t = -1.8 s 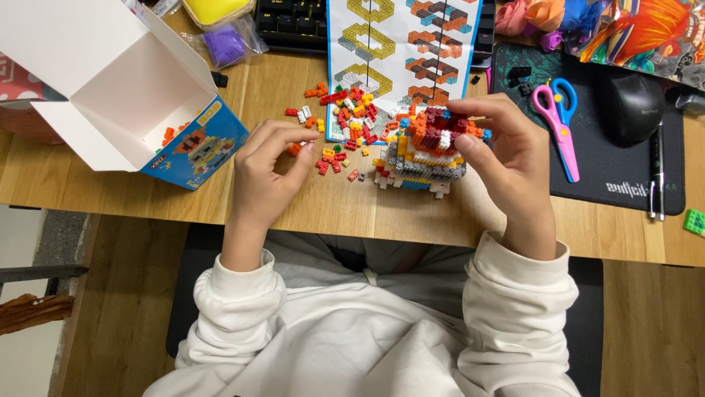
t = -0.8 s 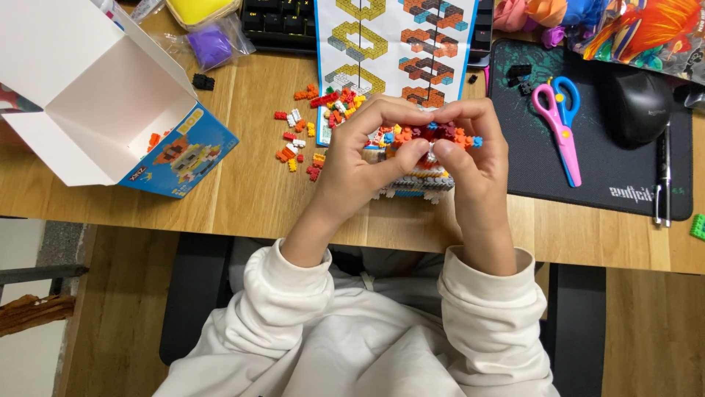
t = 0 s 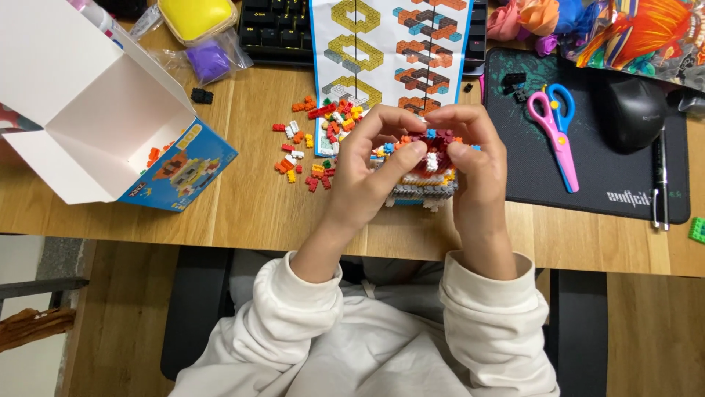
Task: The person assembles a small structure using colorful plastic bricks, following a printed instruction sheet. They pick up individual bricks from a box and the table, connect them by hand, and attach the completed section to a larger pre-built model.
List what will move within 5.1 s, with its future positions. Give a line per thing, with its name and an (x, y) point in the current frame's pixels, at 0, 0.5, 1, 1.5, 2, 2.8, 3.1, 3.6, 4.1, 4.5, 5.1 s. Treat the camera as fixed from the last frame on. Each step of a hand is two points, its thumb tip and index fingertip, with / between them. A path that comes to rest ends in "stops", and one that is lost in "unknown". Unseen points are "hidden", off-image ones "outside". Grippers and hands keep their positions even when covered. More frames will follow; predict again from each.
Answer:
multicolored plastic brick model: (424, 165) (422, 164) (424, 164) (425, 164) (424, 162) (433, 180) (436, 176) stops
left hand: (424, 146)/(425, 127) (428, 148)/(424, 124) (422, 145)/(420, 118) (413, 137)/(425, 123) (411, 137)/(422, 126) (422, 186)/(431, 141) (412, 174)/(435, 136) (410, 171)/(432, 135) (414, 174)/(430, 138) stops
right hand: (451, 145)/(435, 120) (449, 151)/(442, 124) (455, 155)/(447, 119) (459, 142)/(445, 120) (447, 142)/(438, 128) (481, 157)/(465, 150) (470, 160)/(458, 151) (464, 159)/(461, 156) (456, 149)/(459, 144) (444, 143)/(454, 124) (452, 141)/(454, 124)

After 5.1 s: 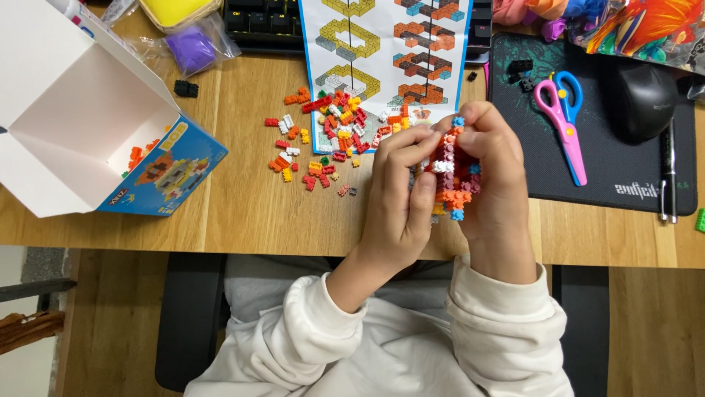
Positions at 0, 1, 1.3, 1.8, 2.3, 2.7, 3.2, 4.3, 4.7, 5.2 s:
multicolored plastic brick model: (451, 173) (442, 179) (434, 175) (444, 170) (444, 164) (443, 165) (446, 163) (446, 161) (450, 209) (457, 234)
left hand: (426, 177)/(438, 136) (439, 197)/(435, 157) (416, 186)/(411, 155) (418, 163)/(405, 164) (419, 153)/(406, 184) (419, 153)/(410, 183) (421, 151)/(393, 175) (479, 184)/(480, 134) (481, 163)/(482, 136) (492, 165)/(496, 158)
right hand: (463, 138)/(464, 119) (496, 161)/(496, 166) (506, 156)/(506, 152) (494, 156)/(491, 161) (491, 154)/(496, 182) (491, 154)/(499, 177) (505, 143)/(483, 176) (493, 146)/(512, 171) (505, 169)/(501, 135) (513, 179)/(517, 152)

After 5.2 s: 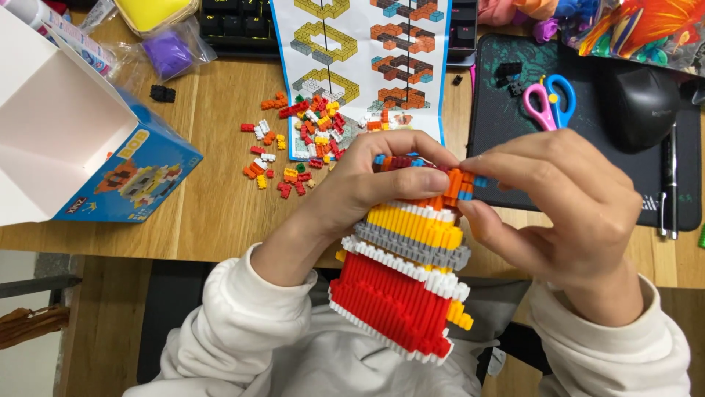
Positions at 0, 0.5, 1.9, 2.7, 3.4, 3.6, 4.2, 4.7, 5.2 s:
multicolored plastic brick model: (408, 251) (408, 245) (426, 187) (412, 194) (408, 188) (408, 187) (415, 179) (413, 175) (416, 171)
left hand: (442, 180)/(455, 170) (445, 183)/(458, 173) (464, 206)/(449, 157) (454, 202)/(437, 163) (450, 198)/(438, 156) (454, 202)/(439, 156) (397, 216)/(429, 142) (404, 204)/(425, 141) (411, 200)/(424, 137)
right hand: (464, 195)/(471, 165) (473, 194)/(474, 166) (480, 183)/(473, 171) (460, 177)/(471, 210) (459, 167)/(454, 187) (456, 167)/(458, 187) (458, 180)/(459, 133) (432, 188)/(438, 133) (425, 184)/(430, 125)

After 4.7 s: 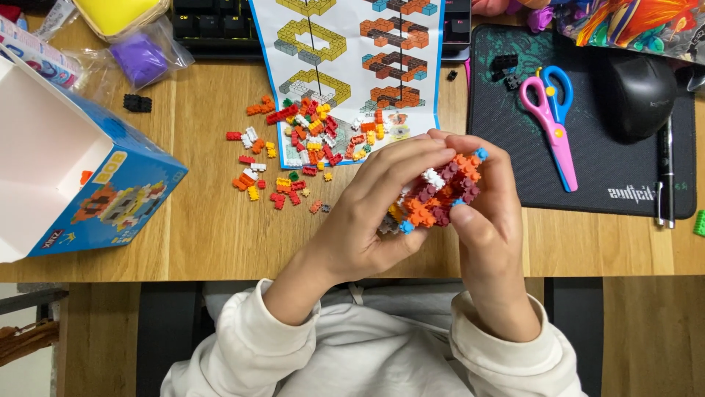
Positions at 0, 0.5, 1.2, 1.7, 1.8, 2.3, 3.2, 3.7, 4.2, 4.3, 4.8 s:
multicolored plastic brick model: (435, 193) (437, 187) (439, 185) (440, 181) (440, 183) (428, 189) (442, 242) (434, 244) (430, 245) (429, 233) (413, 240)
left hand: (428, 225)/(447, 156) (432, 218)/(444, 151) (436, 216)/(446, 149) (437, 213)/(445, 147) (433, 213)/(443, 147) (434, 176)/(428, 124) (449, 231)/(442, 167) (443, 223)/(438, 168) (431, 213)/(435, 162) (421, 202)/(426, 149) (387, 191)/(403, 187)
right hand: (458, 208)/(456, 144) (451, 205)/(446, 135) (476, 201)/(445, 133) (458, 204)/(445, 134) (454, 209)/(441, 135) (486, 190)/(516, 115) (461, 209)/(487, 192) (465, 203)/(491, 191) (458, 203)/(476, 188) (457, 207)/(470, 168) (441, 211)/(453, 171)

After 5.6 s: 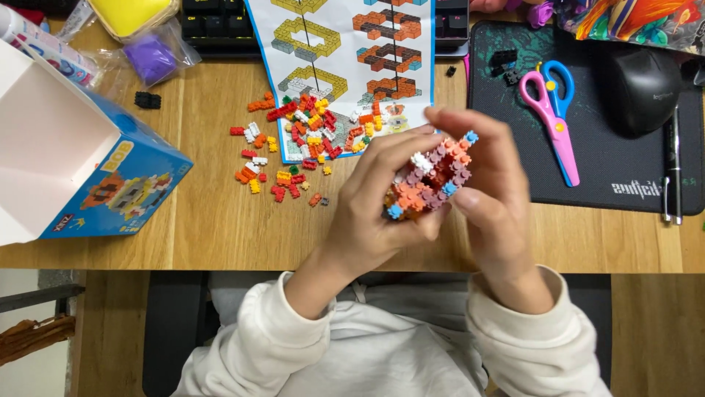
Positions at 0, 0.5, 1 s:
right hand: (463, 197)/(452, 121) (457, 197)/(430, 141) (452, 205)/(434, 125)

